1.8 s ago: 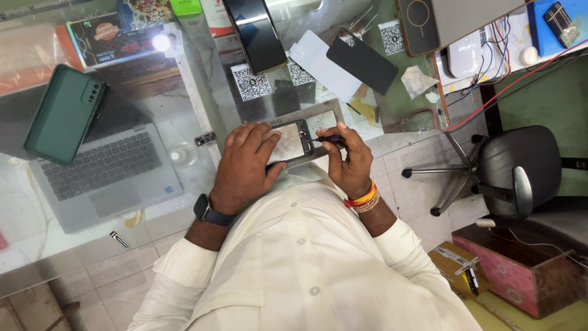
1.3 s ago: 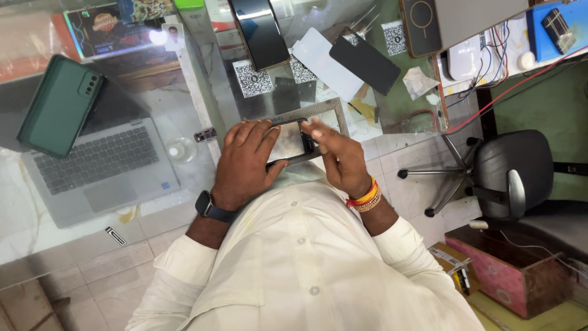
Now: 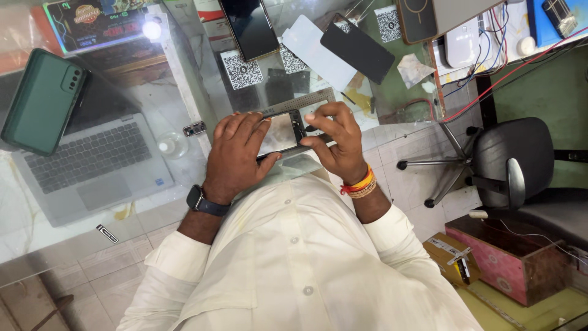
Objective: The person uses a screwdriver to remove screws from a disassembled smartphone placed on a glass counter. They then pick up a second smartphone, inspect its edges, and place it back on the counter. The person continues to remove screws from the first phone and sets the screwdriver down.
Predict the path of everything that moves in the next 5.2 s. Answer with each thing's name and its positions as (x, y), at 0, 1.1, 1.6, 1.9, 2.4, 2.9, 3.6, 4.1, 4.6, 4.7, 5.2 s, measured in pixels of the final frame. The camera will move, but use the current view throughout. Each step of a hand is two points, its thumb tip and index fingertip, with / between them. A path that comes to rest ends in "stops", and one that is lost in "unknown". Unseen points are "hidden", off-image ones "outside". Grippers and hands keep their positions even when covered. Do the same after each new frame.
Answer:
black and blue precision screwdriver: (315, 129) (307, 122) (333, 115) (343, 119) (342, 123) (325, 134) (317, 136) stops
left hand: (278, 157)/(268, 120) (276, 153)/(268, 126) (298, 130)/(297, 124) (296, 126)/(296, 122) (307, 129)/(309, 125) (280, 146)/(280, 131) (281, 151)/(283, 135) stops
right hand: (302, 139)/(310, 116) (304, 131)/(304, 112) (331, 118)/(346, 93) (339, 123)/(359, 99) (337, 127)/(359, 104) (318, 136)/(333, 116) (307, 138)/(315, 124) (305, 144)/(311, 120) (314, 132)/(305, 123) (320, 135)/(312, 123) (312, 132)/(302, 120)

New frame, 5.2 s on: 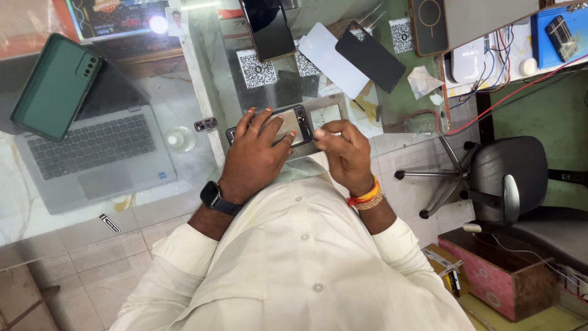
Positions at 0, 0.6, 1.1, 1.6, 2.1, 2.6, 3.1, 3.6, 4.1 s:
black and blue precision screwdriver: (325, 137) (322, 137) (345, 134) (353, 132) (355, 132) (360, 135) (327, 140) (325, 140) (318, 142)
left hand: (290, 152)/(293, 134) (289, 152)/(294, 133) (307, 141)/(306, 137) (308, 141)/(305, 136) (314, 125)/(313, 121) (312, 118)/(320, 112) (289, 151)/(294, 144) stops
right hand: (321, 136)/(314, 123) (323, 138)/(319, 123) (341, 136)/(354, 116) (349, 135)/(367, 114) (351, 135)/(370, 113) (355, 137)/(376, 116) (319, 142)/(334, 122) (321, 141)/(333, 123) (318, 146)/(317, 129)

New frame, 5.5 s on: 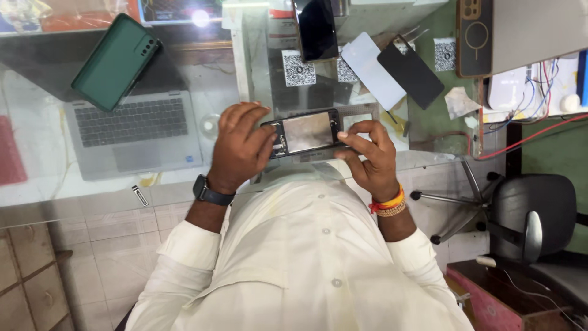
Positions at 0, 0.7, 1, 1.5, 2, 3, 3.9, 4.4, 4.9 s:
black smartphone with back cover removed: (301, 133) (299, 132) (300, 131) (299, 132) (297, 133) (299, 132) (310, 110) (314, 145) (287, 106)
black and blue precision screwdriver: (351, 143) (351, 144) (355, 147) (346, 143) (374, 122) (377, 93) (382, 97) stops
left hand: (273, 136)/(273, 129) (317, 158)/(325, 145) (317, 158)/(327, 144) (320, 148)/(321, 140) (340, 138)/(337, 129) (281, 160)/(263, 118) (318, 124)/(297, 82) (305, 136)/(318, 116) (294, 98)/(281, 86)
right hand: (339, 150)/(342, 133) (352, 147)/(356, 123) (351, 150)/(356, 127) (344, 141)/(335, 129) (367, 124)/(379, 94) (368, 94)/(378, 90) (318, 125)/(326, 114) (343, 126)/(339, 114) (326, 131)/(318, 123)

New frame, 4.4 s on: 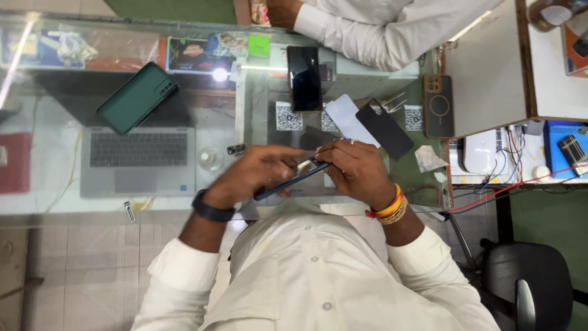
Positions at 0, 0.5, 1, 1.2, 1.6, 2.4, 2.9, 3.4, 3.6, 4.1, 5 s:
black smartphone with back cover removed: (294, 180) (276, 146) (286, 153) (287, 152) (287, 154) (289, 157) (292, 162) (292, 161) (291, 162) (298, 163) (305, 168)
left hand: (287, 171)/(302, 156) (282, 140)/(273, 129) (300, 147)/(286, 136) (301, 147)/(287, 136) (302, 149)/(288, 137) (300, 147)/(290, 141) (305, 151)/(295, 140) (305, 150)/(295, 141) (303, 149)/(295, 140) (312, 155)/(301, 143) (312, 166)/(307, 146)
right hand: (321, 166)/(317, 154) (308, 170)/(301, 163) (315, 177)/(311, 174) (315, 178)/(312, 175) (315, 180)/(311, 173) (310, 180)/(306, 176) (310, 177)/(307, 168) (311, 175)/(306, 169) (311, 174)/(306, 168) (315, 171)/(313, 176) (323, 164)/(319, 161)

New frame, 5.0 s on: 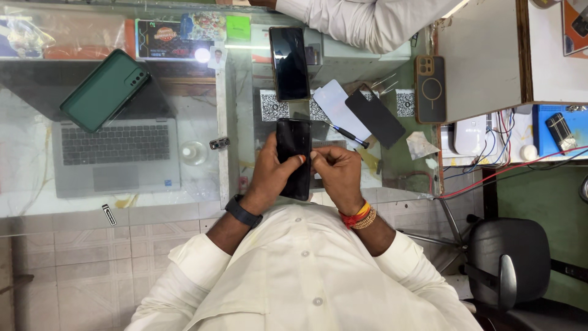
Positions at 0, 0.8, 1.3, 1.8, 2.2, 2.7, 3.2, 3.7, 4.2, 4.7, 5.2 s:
black smartphone with back cover removed: (294, 159) (295, 158) (299, 156) (304, 160) (302, 157) (305, 161) (308, 163) (314, 165) (302, 167) (305, 160) (306, 169)
left hand: (301, 157)/(295, 136) (301, 155)/(297, 132) (310, 161)/(296, 124) (318, 166)/(305, 134) (316, 163)/(302, 132) (319, 168)/(304, 133) (320, 172)/(307, 136) (326, 180)/(318, 133) (308, 177)/(313, 127) (319, 177)/(303, 118) (312, 186)/(309, 130)
right hand: (313, 154)/(308, 152) (314, 158)/(308, 154) (320, 153)/(316, 144) (323, 149)/(320, 142) (321, 153)/(318, 141) (327, 149)/(321, 150) (333, 146)/(332, 132) (347, 144)/(337, 138) (323, 152)/(316, 141) (332, 155)/(331, 138) (337, 175)/(331, 164)

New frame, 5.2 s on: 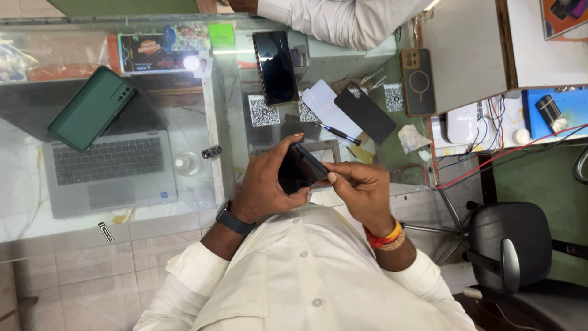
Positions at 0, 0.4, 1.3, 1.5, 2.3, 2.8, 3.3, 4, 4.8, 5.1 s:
black smartphone with back cover removed: (300, 171) (299, 184) (298, 196) (298, 198) (293, 199) (297, 198) (297, 195) (302, 205) (298, 198) (300, 200)
left hand: (307, 188)/(300, 133) (298, 198)/(308, 151) (298, 210)/(311, 162) (296, 215)/(312, 168) (291, 216)/(311, 171) (293, 216)/(316, 171) (292, 217)/(317, 172) (297, 212)/(321, 187) (301, 206)/(317, 185) (301, 202)/(321, 189)
right hand: (332, 175)/(325, 165) (332, 196)/(325, 185) (328, 208)/(323, 198) (329, 211)/(324, 205) (324, 211)/(320, 207) (326, 206)/(325, 210) (329, 195)/(325, 185) (335, 199)/(330, 198) (336, 208)/(328, 199) (339, 212)/(332, 204)

